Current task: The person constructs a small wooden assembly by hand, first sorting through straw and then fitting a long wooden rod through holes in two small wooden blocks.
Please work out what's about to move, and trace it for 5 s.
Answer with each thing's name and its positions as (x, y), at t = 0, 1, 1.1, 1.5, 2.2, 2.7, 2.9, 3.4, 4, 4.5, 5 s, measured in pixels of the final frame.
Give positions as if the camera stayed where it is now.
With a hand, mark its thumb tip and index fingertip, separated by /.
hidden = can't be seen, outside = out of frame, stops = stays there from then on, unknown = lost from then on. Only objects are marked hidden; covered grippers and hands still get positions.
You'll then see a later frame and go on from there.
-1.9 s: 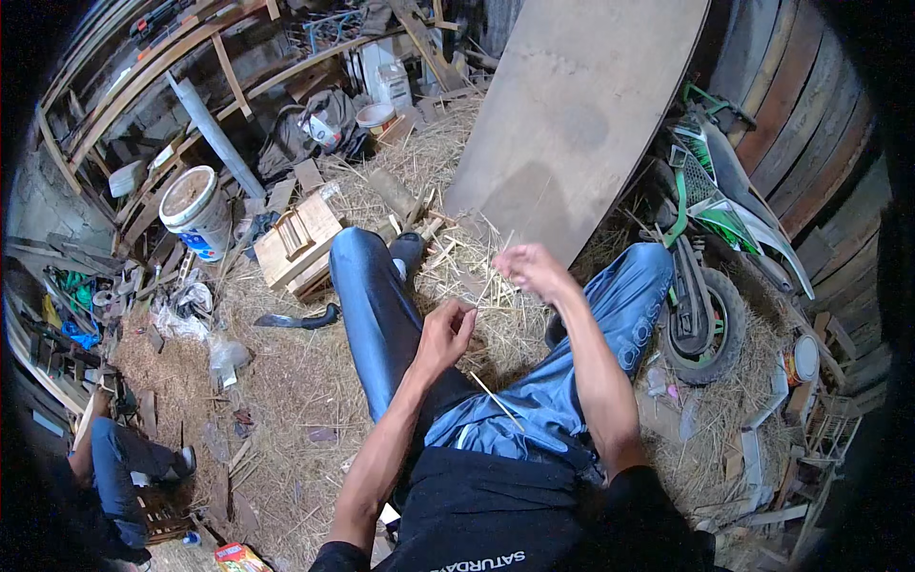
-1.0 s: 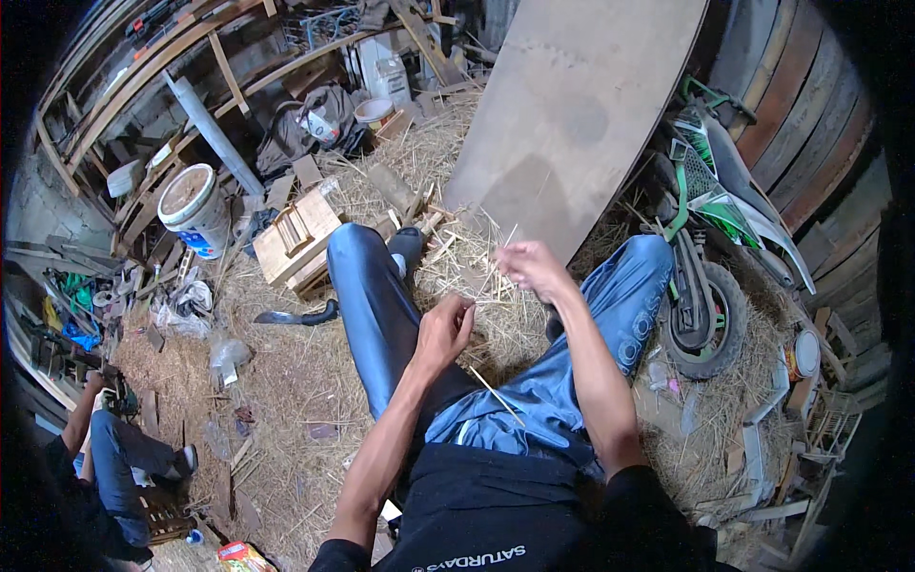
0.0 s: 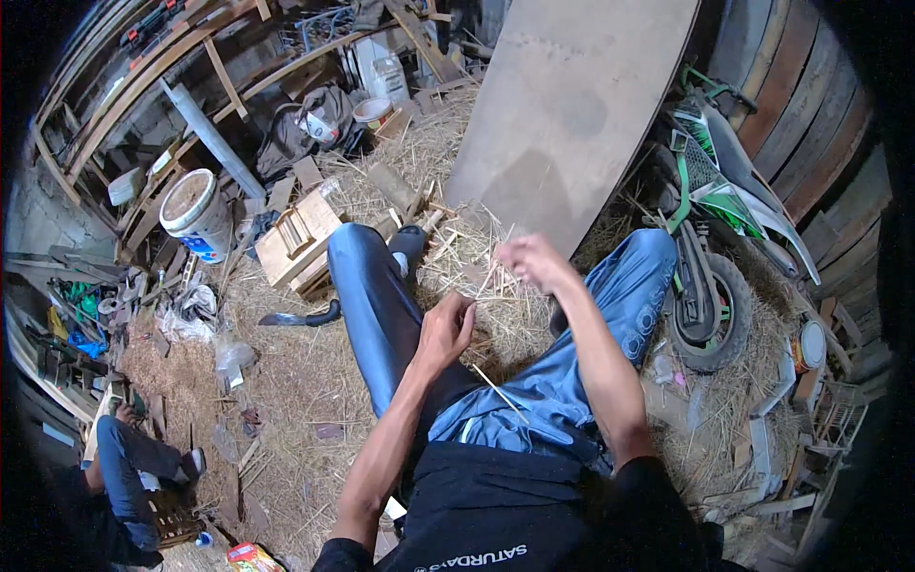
right hand: (497, 253)/(498, 264) (489, 260)/(490, 273) (497, 245)/(497, 259) (489, 257)/(491, 269) (533, 219)/(526, 223) (489, 265)/(488, 276) (492, 256)/(495, 268) (480, 276)/(479, 283) (494, 257)/(491, 266) (501, 246)/(499, 258) (493, 253)/(492, 265)

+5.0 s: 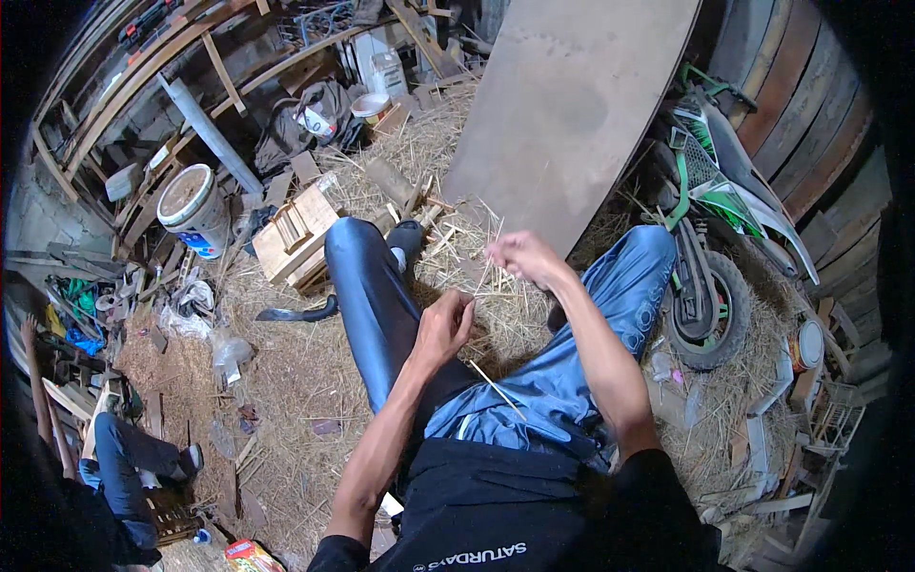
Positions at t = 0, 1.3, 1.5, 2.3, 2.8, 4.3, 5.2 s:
right hand: (492, 248)/(491, 260) (491, 246)/(488, 255) (501, 227)/(496, 238) (498, 237)/(497, 251) (494, 240)/(494, 252) (507, 226)/(501, 232) (508, 225)/(501, 235)

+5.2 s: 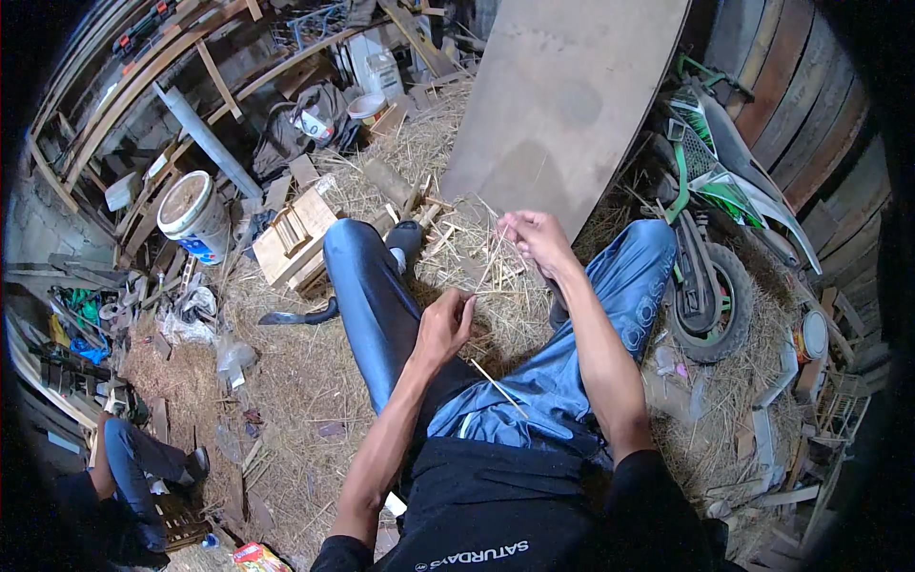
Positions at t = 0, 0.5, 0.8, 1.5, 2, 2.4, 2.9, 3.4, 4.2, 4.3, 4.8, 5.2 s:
thin wooden stick: (490, 256) (488, 256) (491, 259) (489, 258) (491, 253) (482, 247) (487, 250) (477, 248) stops
small carving knife: (545, 275) (548, 273) (550, 271) (554, 268) (568, 256) (555, 263) (539, 273) (545, 272) (555, 271) hidden hidden hidden
right hand: (503, 224)/(497, 234) (496, 235)/(493, 247) (503, 225)/(501, 238) (505, 224)/(503, 235) (541, 194)/(534, 202) (481, 253)/(477, 261) (493, 227)/(490, 241) (473, 256)/(474, 268) (523, 209)/(514, 214) (494, 242)/(486, 247) (475, 262)/(473, 274) (473, 260)/(474, 273)

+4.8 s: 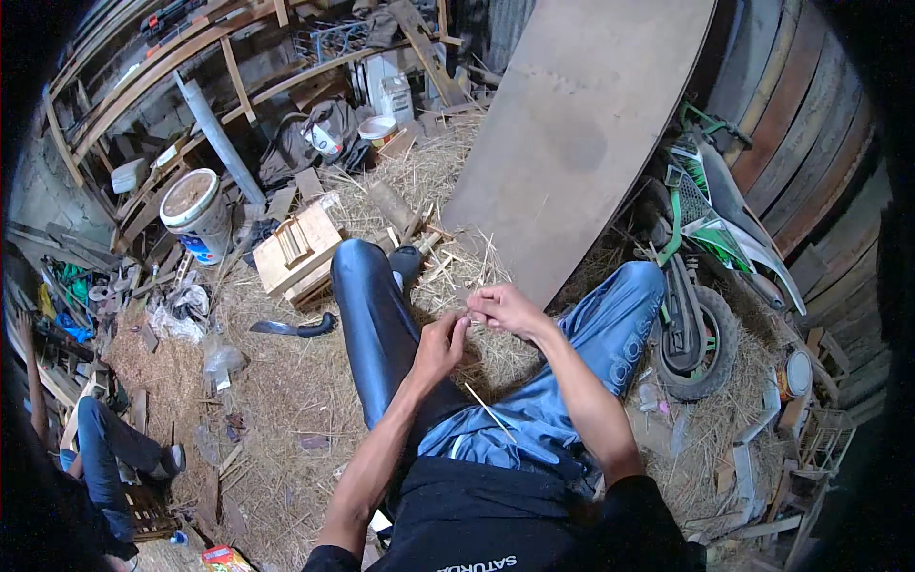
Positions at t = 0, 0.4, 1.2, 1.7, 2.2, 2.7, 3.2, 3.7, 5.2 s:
thin wooden stick: (479, 275) (480, 277) (483, 282) (484, 286) (486, 287) (488, 293) (494, 292) (484, 281) (483, 276)
right hand: (476, 293)/(473, 304) (474, 290)/(474, 303) (483, 282)/(478, 293) (488, 279)/(484, 290) (485, 285)/(482, 296) (508, 262)/(504, 273) (538, 236)/(534, 242) (522, 254)/(517, 249) (474, 289)/(477, 297)

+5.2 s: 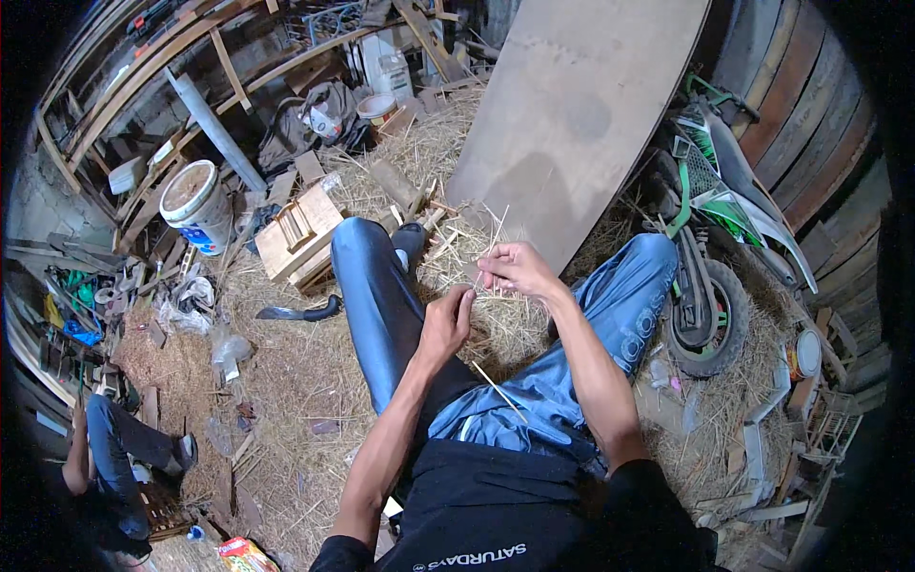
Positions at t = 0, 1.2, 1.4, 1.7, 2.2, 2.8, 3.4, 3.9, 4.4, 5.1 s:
right hand: (480, 263)/(484, 271) (481, 260)/(481, 268) (489, 247)/(487, 259) (476, 267)/(483, 281) (480, 263)/(482, 276) (499, 241)/(497, 252) (483, 254)/(489, 270) (485, 251)/(484, 264) (490, 246)/(489, 261) (496, 241)/(496, 255)

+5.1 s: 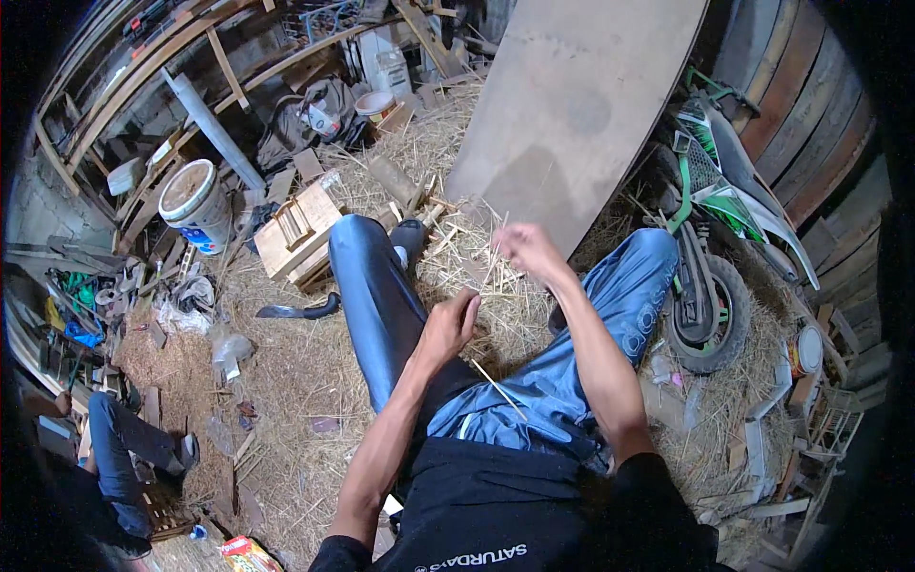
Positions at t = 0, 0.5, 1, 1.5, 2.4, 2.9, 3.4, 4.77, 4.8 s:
small carving knife: hidden hidden hidden hidden hidden (569, 268) (496, 296) hidden hidden
right hand: (494, 237)/(495, 252) (500, 236)/(499, 247) (486, 261)/(488, 273) (502, 239)/(496, 250) (507, 227)/(501, 236) (546, 206)/(539, 213) (478, 272)/(473, 283) (497, 248)/(491, 257) (489, 261)/(483, 270)

